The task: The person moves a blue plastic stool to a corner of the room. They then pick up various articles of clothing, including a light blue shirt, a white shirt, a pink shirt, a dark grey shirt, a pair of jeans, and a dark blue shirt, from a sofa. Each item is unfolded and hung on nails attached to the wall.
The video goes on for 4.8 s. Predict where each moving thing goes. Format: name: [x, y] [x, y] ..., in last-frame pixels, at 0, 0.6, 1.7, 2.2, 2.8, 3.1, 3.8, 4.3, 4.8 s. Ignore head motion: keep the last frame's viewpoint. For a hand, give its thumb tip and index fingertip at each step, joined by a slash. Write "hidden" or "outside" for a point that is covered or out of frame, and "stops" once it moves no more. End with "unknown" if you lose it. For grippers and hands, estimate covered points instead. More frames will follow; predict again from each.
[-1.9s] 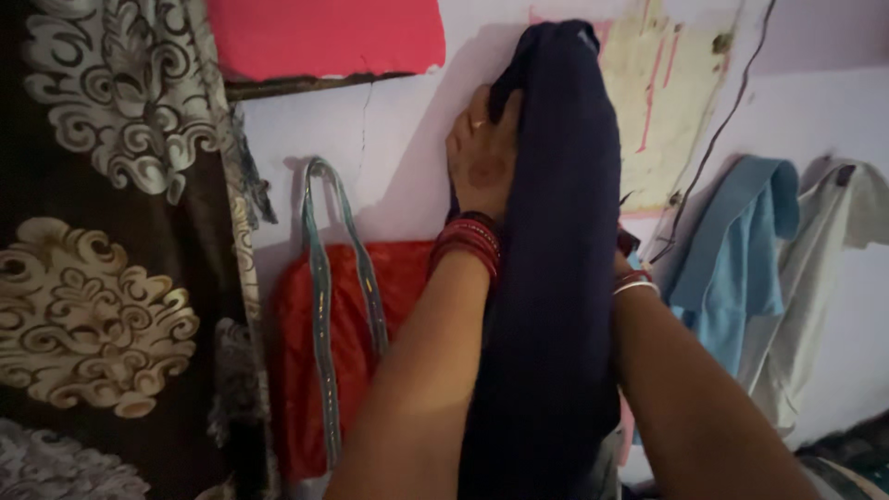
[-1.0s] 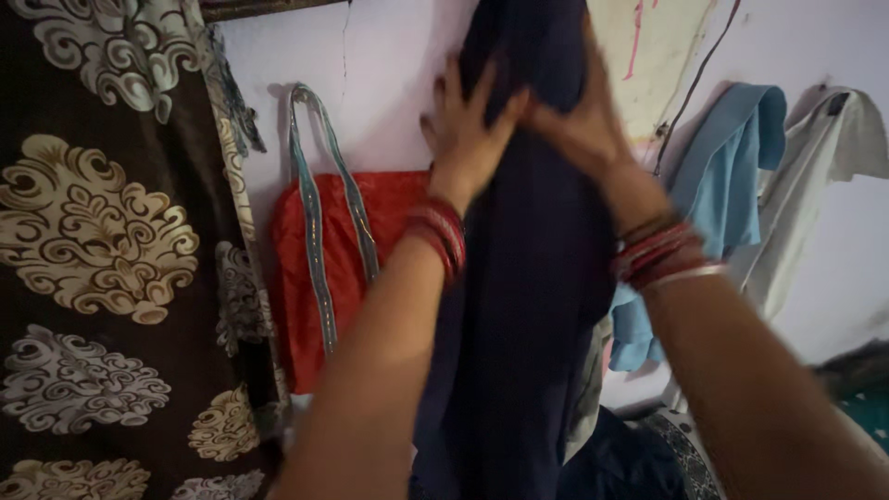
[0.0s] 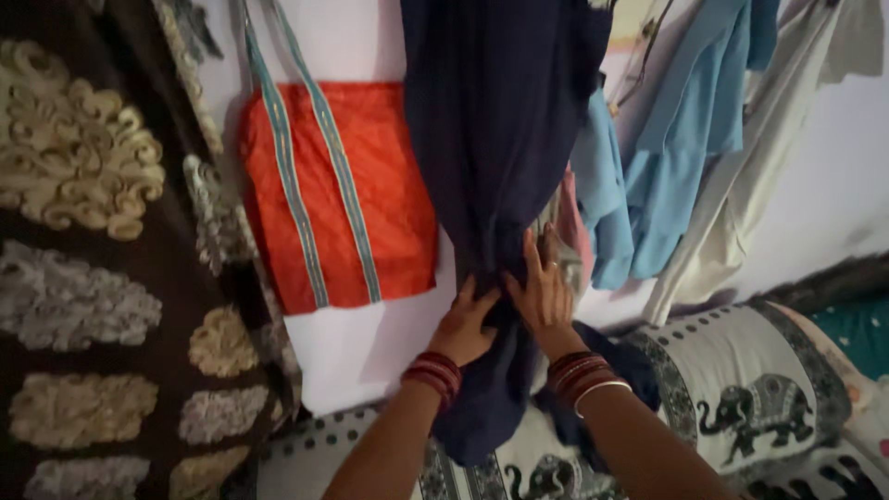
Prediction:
large navy shirt: [493, 139] [476, 133] [479, 148] [467, 152] [439, 147] [475, 157] [481, 124] stops
orange tote bag: [340, 194] [340, 194] [340, 194] [340, 194] [340, 194] [340, 194] [274, 252] [223, 257] [315, 295]
grey garment: [556, 250] [556, 250] [584, 288] [535, 276] [515, 283] [590, 282] stops
left hand: [491, 333]/[493, 291] [428, 290]/[406, 269] [499, 298]/[463, 300] [452, 299]/[452, 288] [477, 288]/[443, 225] [445, 265]/[447, 248] [264, 198]/[255, 177] [223, 156]/[193, 145] outside
right hand: [508, 278]/[531, 235] [560, 329]/[563, 311] [641, 281]/[641, 279] [466, 304]/[489, 266] [497, 268]/[527, 228] [475, 263]/[500, 218] [346, 130]/[353, 92] [308, 25]/[298, 19] [274, 63]/[296, 61]

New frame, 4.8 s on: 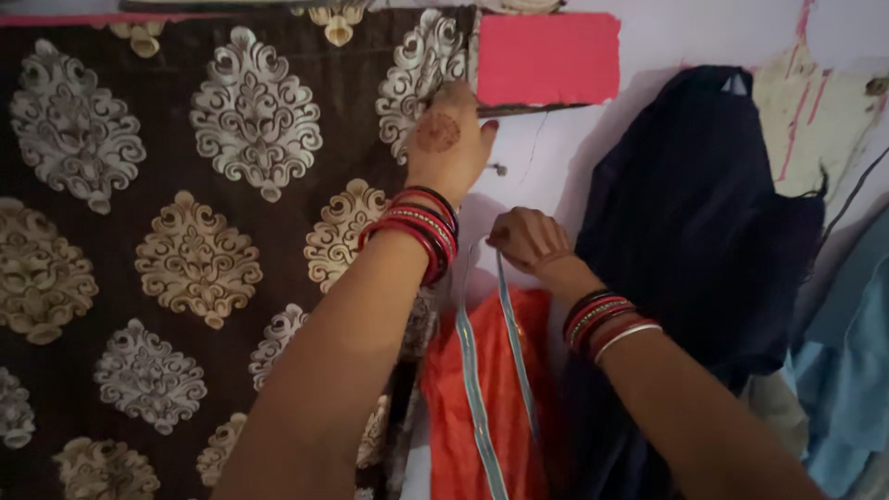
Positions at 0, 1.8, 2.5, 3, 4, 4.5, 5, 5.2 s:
orange tote bag: [489, 403] [519, 311] stops
brown patterned curtain: [181, 319] [253, 288] [269, 259] [272, 338] outside stops
left hand: [500, 128]/[470, 108] [498, 216]/[494, 198] [506, 233]/[493, 202] [514, 300]/[489, 259] outside outside outside outside
right hand: [495, 238]/[507, 239] [515, 231]/[524, 227] [499, 265]/[512, 260] [464, 392]/[460, 388] outside outside outside outside

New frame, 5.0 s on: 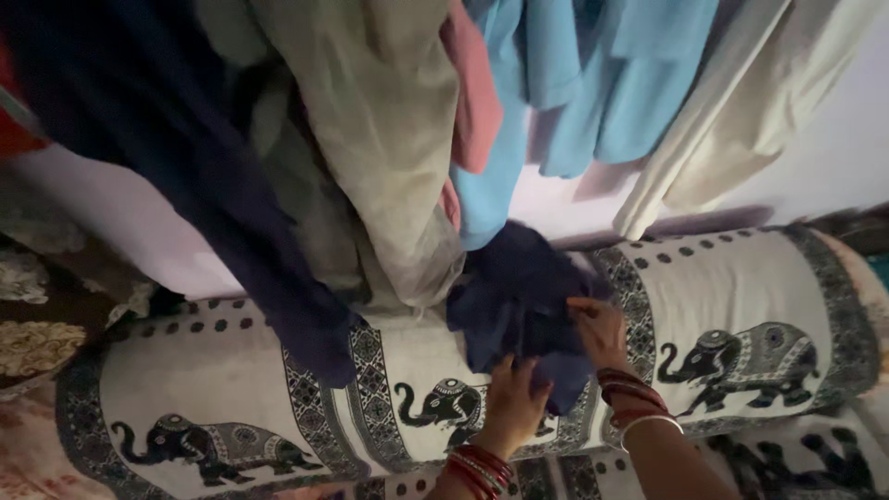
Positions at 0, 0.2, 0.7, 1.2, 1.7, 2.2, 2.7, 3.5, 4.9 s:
smaller dark blue garment: [525, 308] [527, 313] [712, 202] [784, 382] [810, 385] [717, 484] [622, 308] hidden hidden
left hand: [551, 386]/[534, 360] [570, 364]/[529, 322] [596, 375]/[574, 335] [799, 230]/[843, 152] outside [807, 413]/[699, 237] outside unknown
right hand: [576, 310]/[574, 301] [599, 261]/[589, 232] unknown

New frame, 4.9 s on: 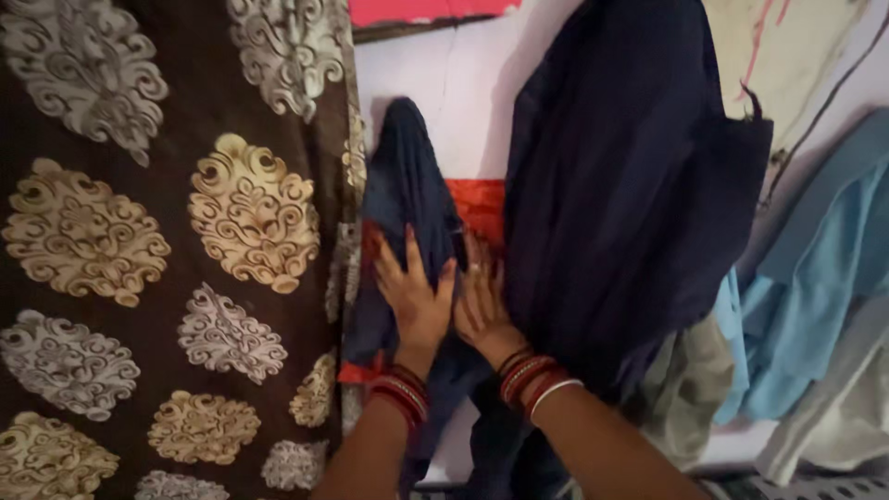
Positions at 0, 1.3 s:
smaller dark blue garment: [414, 271] [516, 275]
left hand: [451, 262]/[406, 229] outside
right hand: [458, 267]/[467, 225] [875, 490]/outside

